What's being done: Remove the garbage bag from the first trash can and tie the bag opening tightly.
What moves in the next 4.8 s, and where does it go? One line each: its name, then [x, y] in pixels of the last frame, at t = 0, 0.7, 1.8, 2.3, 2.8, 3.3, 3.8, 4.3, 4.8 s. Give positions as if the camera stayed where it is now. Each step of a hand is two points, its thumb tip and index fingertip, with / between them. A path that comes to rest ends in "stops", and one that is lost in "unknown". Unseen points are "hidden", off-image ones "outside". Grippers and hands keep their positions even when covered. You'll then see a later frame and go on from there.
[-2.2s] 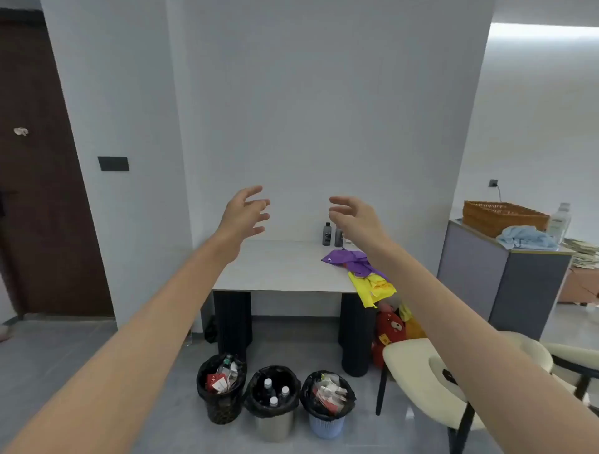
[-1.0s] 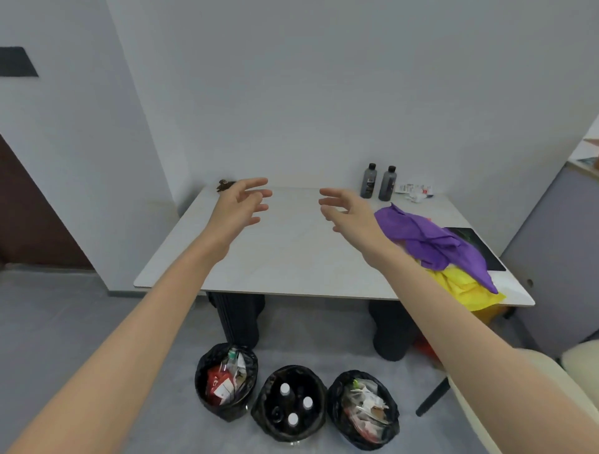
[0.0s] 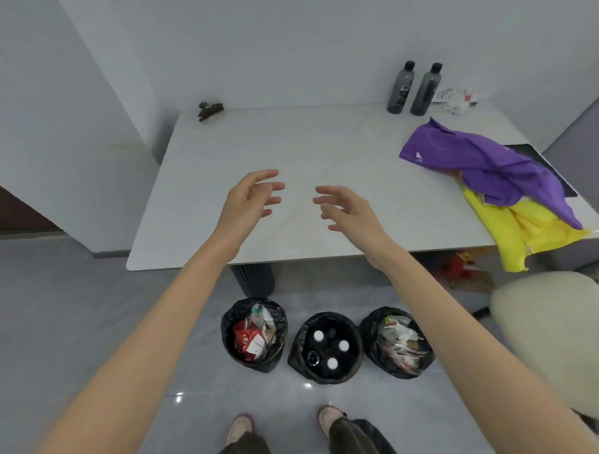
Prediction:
black trash can with gold rim: [256, 344] [256, 344] [256, 344] [256, 344] [256, 344] [258, 345] [268, 362] [279, 352] [277, 372]
black garbage bag with red wrapper inside: [254, 331] [254, 331] [254, 331] [254, 331] [254, 331] [254, 334] [265, 350] [277, 338] [276, 359]
gray lined trash can holding bottles: [326, 348] [326, 348] [326, 348] [326, 348] [326, 348] [326, 348] [324, 362] [325, 357] [311, 382]
left hand: [268, 184]/[278, 171] [284, 304]/[293, 297] [268, 336]/[273, 327] [248, 381]/[249, 370] [248, 375]/[247, 373] [247, 365]/[246, 366] [260, 386]/[260, 386] [274, 371]/[274, 371] [274, 396]/[275, 398]
right hand: [325, 205]/[315, 188] [315, 320]/[311, 311] [300, 343]/[296, 335] [277, 385]/[274, 380] [278, 387]/[273, 381] [279, 384]/[274, 378] [300, 392]/[311, 378] [308, 375]/[320, 358] [300, 386]/[302, 381]

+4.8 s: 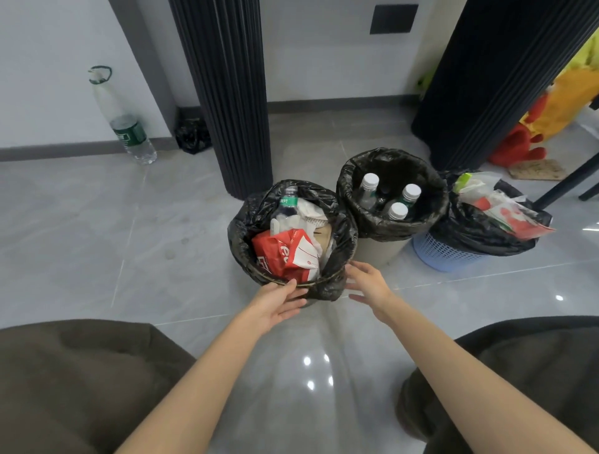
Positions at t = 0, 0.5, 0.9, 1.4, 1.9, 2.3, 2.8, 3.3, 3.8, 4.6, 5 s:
black trash can with gold rim: [296, 262] [295, 273] [301, 273] stops
black garbage bag with red wrapper inside: [293, 239] [294, 237] [302, 239] [306, 240] [307, 238] [308, 237] [310, 232] [313, 226] [309, 203] [446, 192] [484, 298]
left hand: [298, 282]/[301, 286] [243, 265]/[241, 268] [256, 259]/[262, 265] [256, 264]/[255, 268] [250, 200]/[243, 213] [257, 211]/[259, 212] [263, 177]/[248, 169] [243, 181]/[246, 180] [229, 120]/[240, 125] outside [482, 174]/[488, 186]
right hand: [345, 264]/[344, 264] [332, 270]/[342, 283] [356, 268]/[363, 280] [356, 259]/[356, 263] [358, 219]/[359, 223] [365, 210]/[358, 220] [349, 188]/[368, 173] [360, 183]/[364, 189] [376, 122]/[365, 135] outside outside/[594, 211]

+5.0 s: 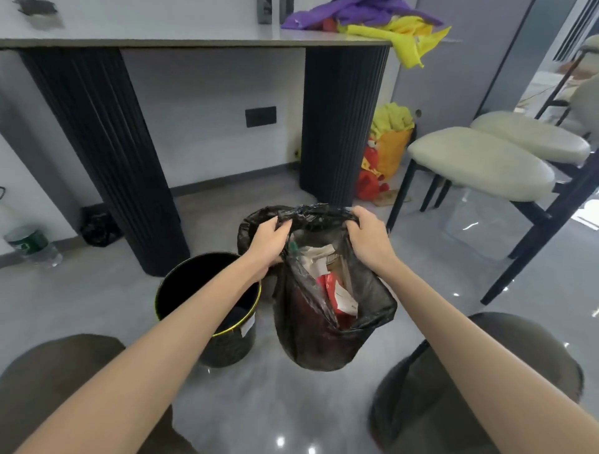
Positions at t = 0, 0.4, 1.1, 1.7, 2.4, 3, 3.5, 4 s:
black trash can with gold rim: [211, 309] [211, 309] [211, 309] [207, 299] [191, 262] stops
black garbage bag with red wrapper inside: [328, 288] [312, 323] [294, 345] [281, 335] [274, 322] [259, 329] [233, 356] [240, 357]
left hand: [289, 216]/[297, 221] [275, 284]/[282, 277] [267, 293]/[275, 293] [232, 342]/[239, 307] [191, 294]/[215, 264] [219, 288]/[230, 312] [169, 315]/[174, 319] [170, 313]/[171, 321]
right hand: [351, 216]/[344, 222] [335, 277]/[333, 282] [276, 341]/[294, 340] [278, 305]/[282, 304] [264, 278]/[267, 282] [244, 299]/[251, 303] [255, 323]/[266, 307] [241, 325]/[248, 305]

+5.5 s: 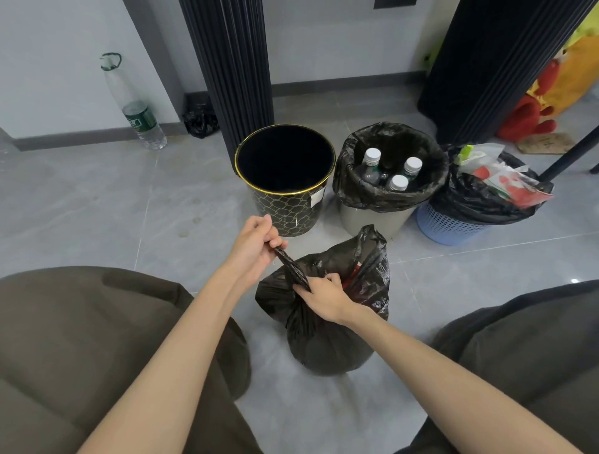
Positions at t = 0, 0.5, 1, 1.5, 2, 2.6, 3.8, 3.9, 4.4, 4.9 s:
black garbage bag with red wrapper inside: [328, 304] [333, 306] [324, 307] [324, 309] [340, 313] [346, 306] [356, 328] [357, 333] [361, 328] [365, 309]
left hand: [272, 219]/[272, 227] [305, 257]/[315, 258] [281, 239]/[293, 251] [310, 248]/[313, 246] [363, 296]/[352, 291] [360, 271]/[351, 279] [350, 268]/[351, 271] [349, 276]/[351, 277] [347, 265]/[353, 281] [367, 292]/[362, 307]
right hand: [295, 281]/[296, 294] [303, 282]/[304, 281] [319, 300]/[324, 263] [374, 264]/[379, 271] [365, 254]/[372, 265] [375, 271]/[376, 257] [375, 273]/[371, 266] [368, 278]/[367, 279] [391, 272]/[387, 275] [395, 268]/[392, 266]

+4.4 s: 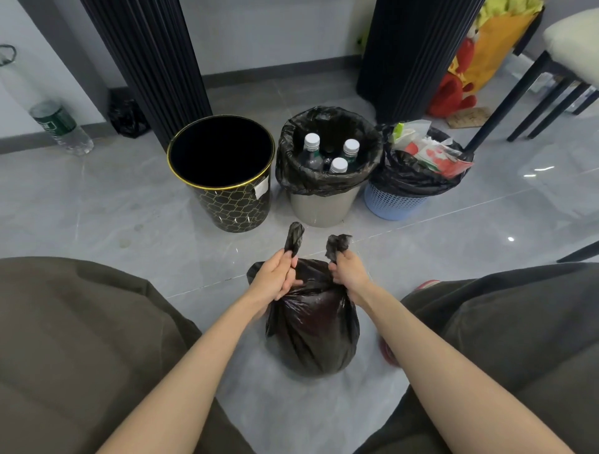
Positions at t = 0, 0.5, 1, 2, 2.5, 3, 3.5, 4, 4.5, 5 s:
black garbage bag with red wrapper inside: [312, 312] [315, 293] [315, 294] [312, 298] [316, 301] [316, 303] [313, 301] [307, 297] [305, 301] [304, 303]
left hand: [290, 252]/[297, 267] [313, 276]/[310, 291] [308, 255]/[313, 271] [295, 262]/[302, 268] [293, 264]/[297, 257] [292, 253]/[297, 262] [282, 254]/[278, 255] [262, 252]/[266, 256] [269, 257]/[269, 263] [263, 263]/[264, 270]
right hand: [337, 253]/[333, 256] [341, 249]/[337, 247] [329, 252]/[324, 250] [312, 244]/[308, 258] [307, 258]/[300, 258] [305, 262]/[298, 255] [311, 254]/[301, 257] [333, 249]/[322, 252] [334, 270]/[333, 269] [339, 277]/[336, 275]

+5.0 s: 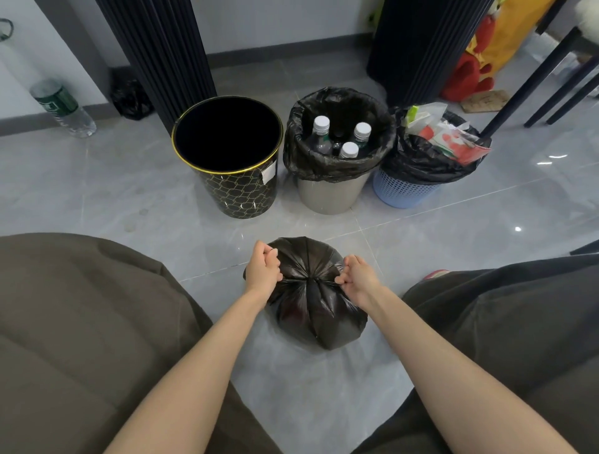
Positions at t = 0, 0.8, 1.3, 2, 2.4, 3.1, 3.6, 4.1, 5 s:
black garbage bag with red wrapper inside: [313, 291] [306, 291] [303, 287] [308, 280] [307, 285] [309, 287] [311, 283] stops
left hand: [271, 250]/[272, 257] [291, 264]/[292, 265] [278, 261]/[285, 264] [308, 257]/[319, 260] [304, 257]/[301, 253] [292, 235]/[287, 233] [290, 240]/[290, 239] [289, 243]/[288, 245] [287, 253]/[307, 251]
right hand: [348, 266]/[346, 263] [310, 274]/[307, 265] [323, 264]/[319, 266] [325, 252]/[321, 261] [304, 260]/[304, 266] [314, 244]/[311, 265] [333, 238]/[311, 243] [306, 253]/[311, 252] [325, 258]/[334, 250]

